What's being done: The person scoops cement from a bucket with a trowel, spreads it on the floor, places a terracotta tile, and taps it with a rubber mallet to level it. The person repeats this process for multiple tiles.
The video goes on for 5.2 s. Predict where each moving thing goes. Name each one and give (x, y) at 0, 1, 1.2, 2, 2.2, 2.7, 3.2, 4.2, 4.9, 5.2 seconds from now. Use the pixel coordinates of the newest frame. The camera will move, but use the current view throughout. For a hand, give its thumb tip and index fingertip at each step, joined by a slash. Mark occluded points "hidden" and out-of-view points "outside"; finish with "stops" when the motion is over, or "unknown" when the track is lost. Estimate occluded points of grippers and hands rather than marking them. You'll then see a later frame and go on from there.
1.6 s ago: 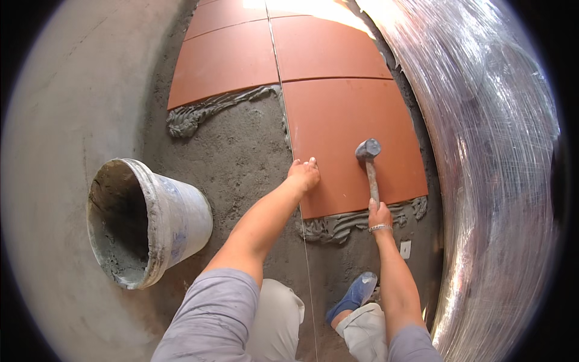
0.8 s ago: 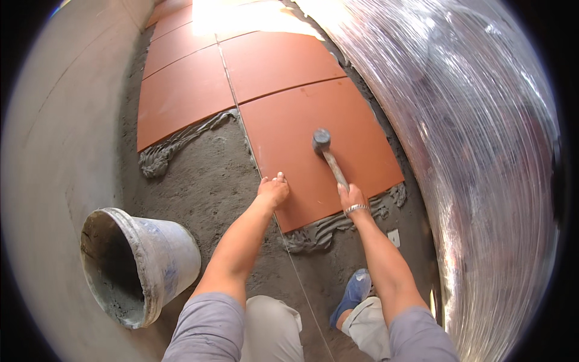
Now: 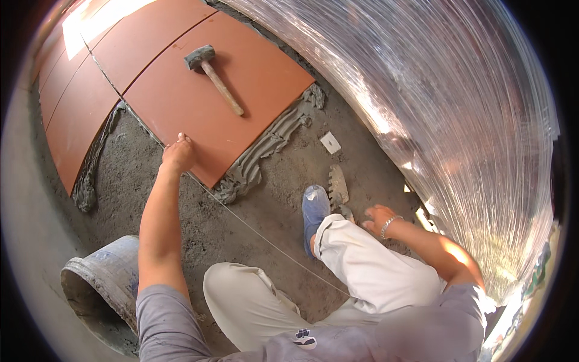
notched trowel with wooden handle: (339, 195) (355, 170) (339, 156) (116, 220) (157, 185) (283, 107) (300, 153) (110, 172) (113, 197) (103, 188)
white plastic cement bucket: (104, 294) (104, 294) (104, 294) (110, 299) (109, 295) (109, 299) (109, 296) (111, 299) (117, 303) (94, 308)
left hand: (185, 150)/(184, 137) (208, 223)/(200, 205) (200, 277)/(190, 267) (119, 337)/(120, 326) (119, 335)/(120, 324) (118, 335)/(119, 326) (119, 336)/(118, 325) (119, 341)/(117, 324) (122, 345)/(133, 341) (76, 306)/(81, 304)
right hand: (365, 225)/(369, 214) (361, 207)/(368, 201) (354, 193)/(357, 183) (105, 254)/(131, 240) (138, 225)/(175, 203) (341, 162)/(374, 164) (330, 184)/(352, 171) (96, 220)/(116, 216) (103, 223)/(115, 222) (95, 210)/(106, 201)

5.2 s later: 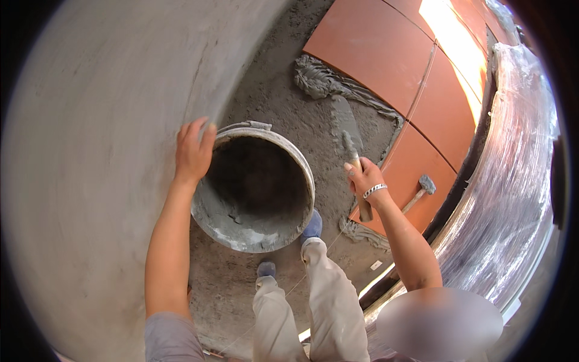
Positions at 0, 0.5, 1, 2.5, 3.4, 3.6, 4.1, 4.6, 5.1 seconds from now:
notched trowel with wooden handle: (347, 138) (328, 86) (322, 87) (363, 130) (330, 116) (355, 130) (378, 147) (313, 90) (373, 136)
white plastic cement bucket: (252, 187) (257, 175) (260, 165) (264, 173) (262, 173) (261, 175) (258, 177) stops
left hand: (211, 130)/(203, 119) (218, 118)/(217, 124) (219, 127)/(219, 131) (211, 124)/(213, 132) (209, 124)/(211, 132) (207, 124)/(209, 133) (202, 122)/(206, 133) stops
right hand: (345, 163)/(351, 171) (341, 103)/(353, 105) (335, 98)/(343, 99) (348, 148)/(355, 154) (312, 132)/(320, 137) (336, 142)/(342, 148) (358, 156)/(363, 163) (296, 105)/(303, 112) (355, 140)/(359, 148)

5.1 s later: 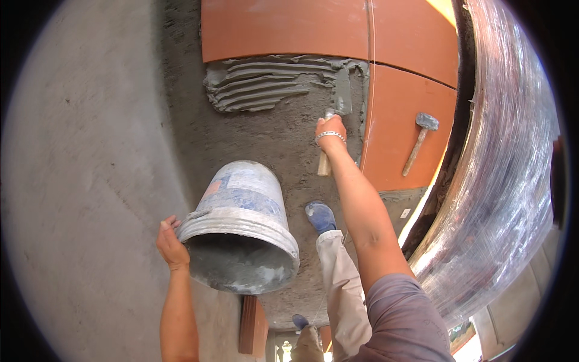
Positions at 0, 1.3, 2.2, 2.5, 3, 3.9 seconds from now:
notched trowel with wooden handle: (339, 102) (346, 126) (285, 261) (206, 228) (239, 226) (224, 202)
white plastic cement bucket: (240, 228) (238, 234) (241, 238) (238, 246) (237, 248) hidden
left hand: (162, 223)/(173, 218) (162, 219)/(171, 213) (199, 268)/(199, 256) (215, 270)/(212, 257) (215, 269)/(214, 254) unknown
right hand: (320, 119)/(330, 122) (339, 153)/(349, 149) (329, 296)/(322, 280) (250, 246)/(247, 233) (281, 242)/(278, 232) (261, 217)/(258, 208)

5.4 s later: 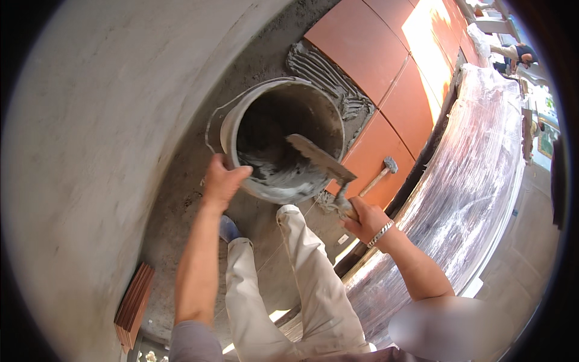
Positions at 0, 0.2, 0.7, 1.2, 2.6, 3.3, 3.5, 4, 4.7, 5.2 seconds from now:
notched trowel with wooden handle: (331, 169) (350, 179) (275, 192) (210, 205) (216, 234) (325, 139) (224, 188) (198, 210) (202, 233) (279, 160)
white plastic cement bucket: (284, 140) (277, 156) (209, 213) (202, 226) (205, 227) (203, 231) (204, 243) (203, 248) (205, 243) (204, 235)
left hand: (247, 164)/(234, 153) (242, 191)/(228, 184) (194, 250)/(183, 251) (195, 255)/(182, 256) (178, 251)/(168, 248) (174, 258)/(169, 254) (182, 257)/(174, 256) (188, 263)/(177, 259) (187, 260)/(175, 255) (178, 263)/(170, 257)
right hand: (342, 222)/(351, 206) (361, 230)/(367, 212) (309, 214)/(314, 204) (227, 207)/(228, 202) (235, 233)/(242, 224) (322, 163)/(330, 157) (259, 197)/(258, 185) (205, 207)/(208, 202) (210, 232)/(215, 221) (298, 181)/(303, 170)

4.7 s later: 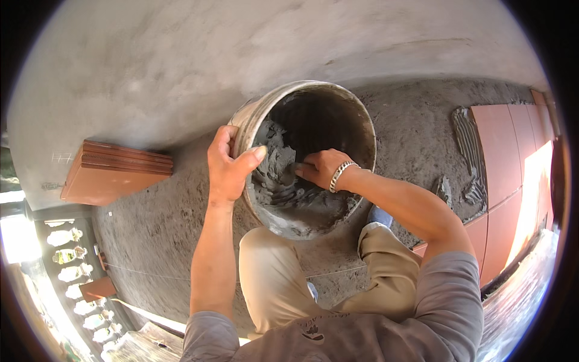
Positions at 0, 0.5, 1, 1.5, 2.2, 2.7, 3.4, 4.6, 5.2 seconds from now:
notched trowel with wooden handle: (285, 167) (423, 170) (373, 135) (301, 174) (287, 175) (424, 178) (354, 128) (308, 150) (280, 181)
white plastic cement bucket: (303, 160) (303, 156) (309, 157) (303, 165) (312, 166) (311, 154) (318, 157) (306, 171) (299, 174)
left hand: (259, 151)/(246, 137) (242, 142)/(235, 135) (266, 140)/(251, 131) (263, 159)/(248, 143) (275, 154)/(261, 134) (250, 122)/(245, 118) (293, 127)/(275, 120) (291, 164)/(269, 149) (258, 182)/(241, 162)
right hand: (300, 172)/(310, 171) (424, 206)/(436, 198) (401, 179)/(404, 165) (316, 180)/(318, 180) (297, 187)/(307, 184) (428, 216)/(436, 209) (359, 149)/(362, 138) (317, 160)/(320, 161) (300, 194)/(303, 189)

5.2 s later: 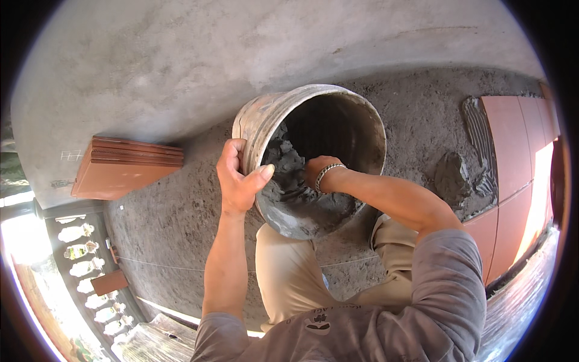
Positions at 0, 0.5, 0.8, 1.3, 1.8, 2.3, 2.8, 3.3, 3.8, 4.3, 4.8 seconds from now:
notched trowel with wooden handle: (291, 169) (332, 162) (496, 148) (479, 199) (428, 174) (428, 182) (469, 214) (428, 151) (452, 142) (474, 196) (476, 193)
white plastic cement bucket: (310, 160) (255, 147) (206, 170) (192, 164) (200, 161) stops
left hand: (269, 168)/(252, 148) (186, 152)/(183, 138) (172, 217)/(176, 207) (159, 205)/(177, 206) (159, 203)/(171, 201) (170, 194)/(181, 194) (174, 192)/(185, 194) (170, 201)/(183, 203) (166, 202)/(180, 206) (159, 206)/(173, 210) (163, 208)/(176, 215)
right hand: (312, 182)/(314, 177) (362, 187)/(373, 190) (491, 205)/(495, 196) (456, 211)/(462, 218) (414, 189)/(416, 193) (415, 209)/(420, 215) (452, 210)/(450, 219) (417, 172)/(422, 179) (438, 156)/(440, 164) (460, 197)/(457, 206) (460, 217)/(462, 218)

